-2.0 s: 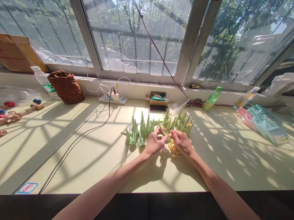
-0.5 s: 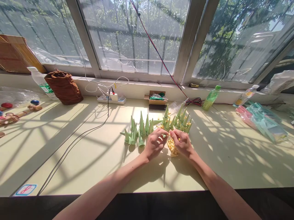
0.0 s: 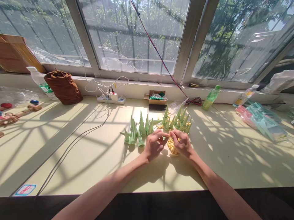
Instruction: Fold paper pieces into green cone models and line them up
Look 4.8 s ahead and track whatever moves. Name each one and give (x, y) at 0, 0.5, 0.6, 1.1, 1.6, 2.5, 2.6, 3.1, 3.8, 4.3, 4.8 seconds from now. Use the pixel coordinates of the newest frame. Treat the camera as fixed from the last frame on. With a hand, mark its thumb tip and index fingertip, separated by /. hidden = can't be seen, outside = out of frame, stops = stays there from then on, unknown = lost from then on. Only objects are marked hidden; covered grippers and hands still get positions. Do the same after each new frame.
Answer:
green paper cone: (164, 138) (165, 138) (165, 138) (165, 138) (168, 133) (173, 128) (173, 128) (174, 129) (174, 129) (171, 127) (171, 128)
left hand: (168, 138)/(170, 138) (168, 138)/(169, 138) (168, 138)/(170, 138) (167, 138)/(170, 139) (166, 136)/(168, 134) (167, 140)/(169, 140) (167, 142)/(169, 142) (167, 144)/(170, 144) (167, 145)/(171, 145) stops
right hand: (171, 133)/(172, 139) (171, 133)/(171, 140) (171, 133)/(172, 140) (170, 133)/(175, 142) (174, 131)/(175, 139) (178, 125)/(178, 128) (178, 125)/(177, 128) (177, 126)/(176, 128) (177, 123)/(180, 130) (176, 127)/(176, 132) (175, 130)/(175, 135)

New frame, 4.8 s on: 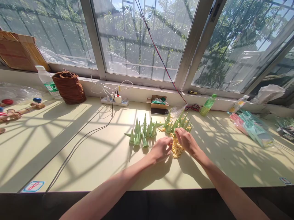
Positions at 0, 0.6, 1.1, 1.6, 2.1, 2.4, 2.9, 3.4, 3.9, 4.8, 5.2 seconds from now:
green paper cone: (159, 125) (159, 125) (159, 125) (159, 125) (158, 124) (157, 123) (155, 122) (154, 116) (166, 114) (170, 131) (165, 126)
left hand: (169, 148)/(173, 147) (169, 149)/(173, 148) (170, 148)/(172, 148) (170, 147)/(171, 150) (170, 148)/(171, 150) (170, 148)/(170, 151) (170, 148)/(171, 150) (170, 147)/(170, 150) (169, 143)/(172, 144) (170, 136)/(167, 130) (166, 130)/(162, 124)
right hand: (177, 133)/(177, 138) (177, 128)/(179, 133) (176, 126)/(174, 123) (161, 125)/(159, 124) (154, 125)/(155, 121) (162, 125)/(158, 126) (154, 126)/(155, 123) (161, 119)/(156, 120) (166, 118)/(166, 117) (169, 140)/(167, 136) (169, 139)/(167, 135)

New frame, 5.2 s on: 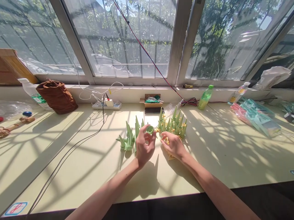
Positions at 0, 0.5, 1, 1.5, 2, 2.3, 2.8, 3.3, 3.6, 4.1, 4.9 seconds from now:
green paper cone: (150, 131) (153, 134) (151, 141) (158, 162) (158, 161) (157, 154) (152, 141) (153, 142) (152, 144) (154, 142) (152, 143)
small yellow piece: hidden hidden hidden hidden hidden hidden (159, 133) (156, 137) (155, 138) (159, 137) (156, 138)
left hand: (156, 133)/(152, 127) (157, 131)/(154, 127) (154, 136)/(154, 134) (163, 155)/(161, 155) (163, 155)/(161, 156) (160, 148)/(160, 147) (152, 134)/(152, 132) (150, 132)/(151, 137) (154, 134)/(152, 139) (153, 133)/(153, 136) (153, 133)/(154, 135)
right hand: (163, 141)/(161, 137) (167, 137)/(165, 133) (168, 137)/(164, 134) (157, 132)/(153, 132) (158, 134)/(154, 134) (160, 137)/(153, 135) (164, 134)/(160, 133) (162, 139)/(157, 137) (161, 140)/(157, 139) (162, 138)/(160, 135) (161, 141)/(158, 141)

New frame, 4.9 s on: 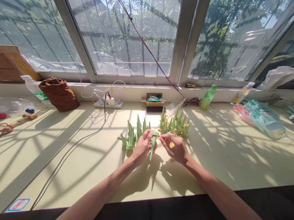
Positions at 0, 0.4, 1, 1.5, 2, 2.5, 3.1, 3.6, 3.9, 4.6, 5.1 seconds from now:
green paper cone: (153, 142) (154, 142) (156, 143) (153, 141) (158, 144) (160, 139) (159, 142) (160, 140) (159, 141) (161, 137) (160, 139)
small yellow piece: (158, 137) (158, 137) (160, 137) (158, 135) (161, 138) (164, 135) (162, 139) hidden hidden hidden hidden
left hand: (155, 132)/(156, 135) (155, 132)/(155, 135) (156, 134)/(156, 136) (153, 131)/(154, 133) (159, 137)/(158, 136) (157, 135)/(157, 132) (154, 131)/(159, 135) (159, 136)/(161, 141) (164, 145)/(163, 137) (160, 138)/(161, 143) (161, 142)/(163, 140)
right hand: (163, 140)/(160, 141) (162, 139)/(160, 140) (163, 137)/(161, 138) (161, 140)/(159, 136) (164, 137)/(164, 143) (167, 134)/(165, 138) (164, 138)/(163, 140) (163, 138)/(163, 140) (165, 136)/(165, 141) stops

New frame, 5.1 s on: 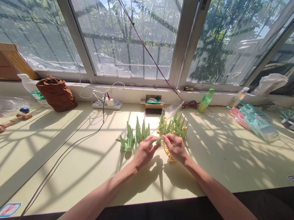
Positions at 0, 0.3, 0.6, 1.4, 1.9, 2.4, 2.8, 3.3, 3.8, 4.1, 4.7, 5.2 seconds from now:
left hand: (160, 144)/(162, 142) (158, 138)/(158, 136) (160, 139)/(158, 140) (161, 144)/(158, 135) (158, 137)/(158, 138) (162, 147)/(159, 136) (159, 142)/(158, 137) (158, 137)/(159, 140) (161, 146)/(159, 137) (160, 144)/(157, 137) (153, 135)/(157, 153) (160, 141)/(158, 147)

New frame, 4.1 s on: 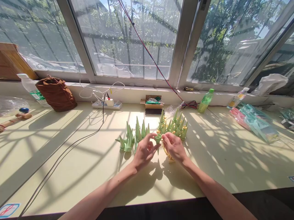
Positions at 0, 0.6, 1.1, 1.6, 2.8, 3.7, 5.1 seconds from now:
left hand: (159, 145)/(157, 137) (153, 135)/(157, 153) (159, 142)/(158, 148) (161, 145)/(161, 141) (160, 145)/(159, 139) (162, 148)/(160, 143) (162, 147)/(159, 141)
right hand: (163, 136)/(164, 143) (164, 138)/(165, 144) (163, 138)/(167, 147) (163, 136)/(169, 146) (164, 136)/(167, 145) (163, 137)/(169, 147) (163, 137)/(168, 149)

